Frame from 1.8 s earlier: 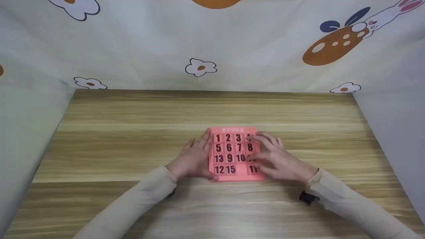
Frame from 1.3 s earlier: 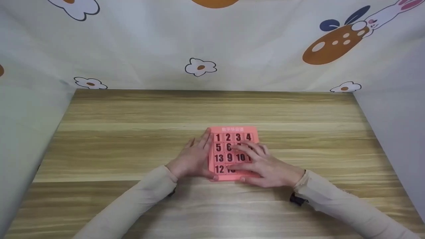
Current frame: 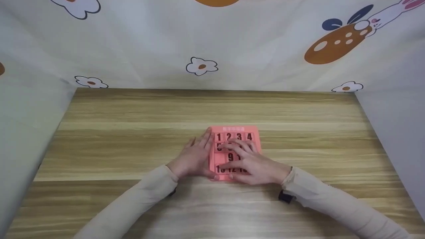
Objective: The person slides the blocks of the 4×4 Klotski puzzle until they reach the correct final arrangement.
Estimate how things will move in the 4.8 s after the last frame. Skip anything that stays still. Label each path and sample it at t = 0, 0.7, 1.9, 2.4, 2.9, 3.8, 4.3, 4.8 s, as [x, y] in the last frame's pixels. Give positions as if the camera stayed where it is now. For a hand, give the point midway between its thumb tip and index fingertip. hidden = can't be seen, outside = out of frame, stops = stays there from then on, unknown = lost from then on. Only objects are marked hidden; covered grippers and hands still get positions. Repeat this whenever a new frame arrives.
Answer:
pink number 11 tile: hidden hidden [254, 168] [253, 157] [252, 158] [241, 158] stops
pink number 15 tile: [243, 169] [243, 169] [243, 169] [253, 168] stops
right hand: [222, 172] [236, 163] [256, 170] [251, 172] [250, 165] [252, 167] [252, 166] [247, 166]

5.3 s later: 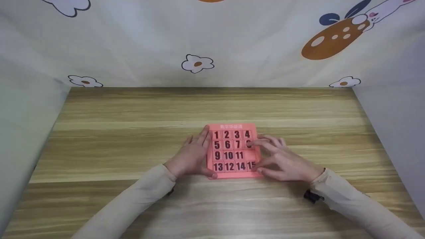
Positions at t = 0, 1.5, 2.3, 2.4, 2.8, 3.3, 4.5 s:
pink number 12 tile: [229, 167] [229, 167] [229, 167] [229, 167] [229, 167] [229, 167] [254, 156]
pink number 15 tile: [252, 165] hidden [250, 155] [250, 155] [250, 155] [250, 155] [252, 166]
right hand: [253, 169] [237, 165] [246, 170] [247, 172] [249, 165] [247, 163] [244, 160]

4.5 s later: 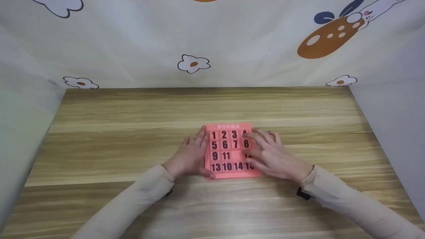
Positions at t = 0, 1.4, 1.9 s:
right hand: [241, 160] [221, 175] [224, 172]

